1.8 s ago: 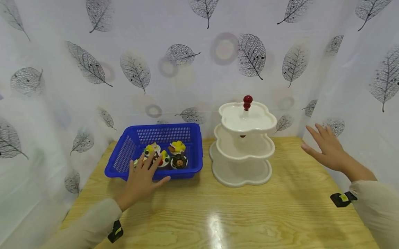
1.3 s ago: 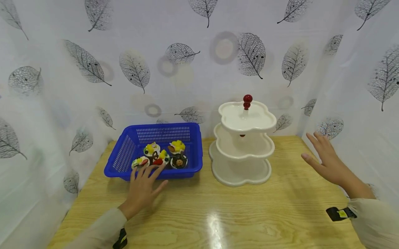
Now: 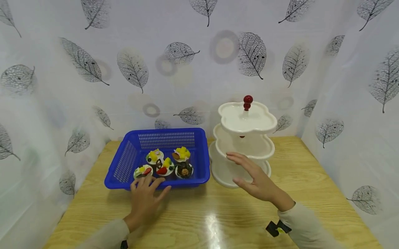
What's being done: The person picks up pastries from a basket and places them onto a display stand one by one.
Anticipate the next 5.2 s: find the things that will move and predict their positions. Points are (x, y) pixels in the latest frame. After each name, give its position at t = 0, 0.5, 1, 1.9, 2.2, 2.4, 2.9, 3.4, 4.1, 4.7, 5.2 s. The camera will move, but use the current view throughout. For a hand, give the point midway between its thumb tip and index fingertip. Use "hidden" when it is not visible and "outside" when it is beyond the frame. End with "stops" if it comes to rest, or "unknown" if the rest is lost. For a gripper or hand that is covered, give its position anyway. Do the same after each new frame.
blue plastic basket: (161, 157) (166, 164) stops
chocolate cookie dessert cup: (184, 172) (184, 172) (184, 172) (189, 180) (189, 180) (188, 181) (188, 181) (188, 176) (187, 164) (204, 133) (246, 111)
left hand: (167, 185) (172, 195) (165, 195) stops
right hand: (230, 168) (215, 167) (194, 166) (192, 181) (190, 181) (190, 182) (190, 183) (189, 176) (187, 163) (207, 131) (249, 109)

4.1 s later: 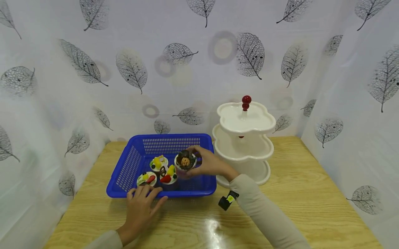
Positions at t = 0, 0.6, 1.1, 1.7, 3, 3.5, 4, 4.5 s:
chocolate cookie dessert cup: (185, 165) (202, 133) (244, 111) (264, 111) (262, 114) stops
right hand: (186, 163) (206, 131) (247, 109) (266, 108) (264, 111) (264, 111) (265, 93) (200, 113)

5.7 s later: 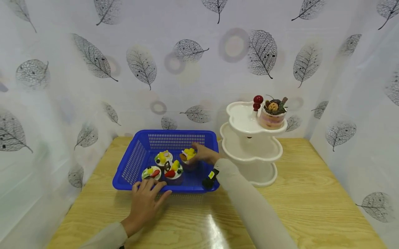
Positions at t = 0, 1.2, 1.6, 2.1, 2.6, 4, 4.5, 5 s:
yellow mango dessert cup: (189, 158) (190, 159) (191, 154) (195, 147) (206, 145) (257, 151) (266, 149) (270, 146)
right hand: (189, 154) (191, 162) (192, 158) (194, 148) (205, 144) (259, 151) (268, 147) (271, 142)

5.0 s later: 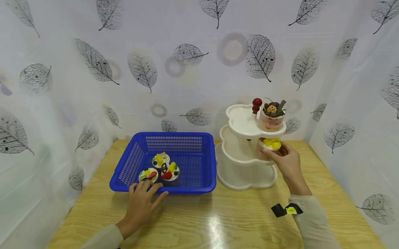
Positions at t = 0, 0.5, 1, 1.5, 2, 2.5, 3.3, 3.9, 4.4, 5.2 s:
right hand: (270, 144) (269, 145) (269, 145) (277, 151) (229, 160) (183, 164) (174, 174) (173, 176) (173, 172) (170, 178)

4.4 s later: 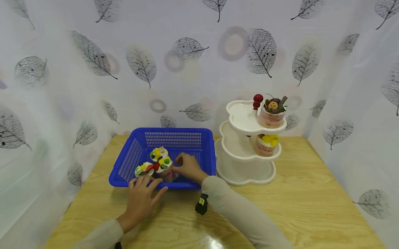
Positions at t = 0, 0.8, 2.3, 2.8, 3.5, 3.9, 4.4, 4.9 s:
strawberry, mango and chocolate dessert cup: (165, 168) (167, 173) (219, 146) (231, 144) (241, 143) stops
right hand: (172, 168) (170, 174) (220, 148) (233, 146) (242, 143) (242, 144) (242, 144) (242, 150)

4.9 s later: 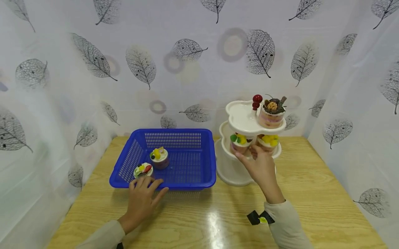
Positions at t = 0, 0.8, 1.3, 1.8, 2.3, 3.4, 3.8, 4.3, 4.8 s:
cream dessert cup with pineapple and blueberry: (160, 158) (160, 158) (160, 158) (159, 157) (159, 158) (163, 161) (175, 151) (194, 149) (217, 164)
right hand: (242, 150) (188, 144) (168, 147) (165, 153) (163, 156) (164, 161) (176, 151) (195, 148) (219, 163)

